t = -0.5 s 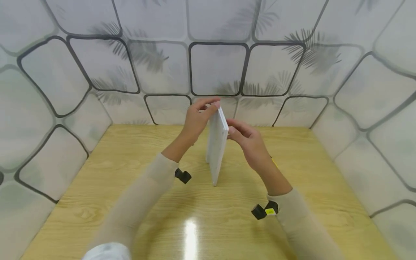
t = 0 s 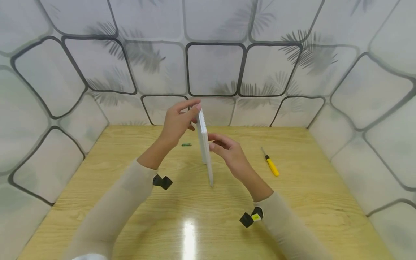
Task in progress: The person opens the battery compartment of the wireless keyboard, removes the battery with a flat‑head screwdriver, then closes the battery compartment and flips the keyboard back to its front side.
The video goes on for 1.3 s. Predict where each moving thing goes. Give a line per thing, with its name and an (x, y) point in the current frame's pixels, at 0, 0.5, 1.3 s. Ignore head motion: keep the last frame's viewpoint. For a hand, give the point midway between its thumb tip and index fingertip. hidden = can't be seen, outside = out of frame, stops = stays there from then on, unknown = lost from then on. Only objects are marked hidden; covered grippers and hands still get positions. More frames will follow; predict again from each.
white wireless keyboard: (206, 146) (195, 150) (180, 158)
left hand: (200, 104) (183, 108) (152, 129)
right hand: (208, 141) (203, 157) (210, 168)

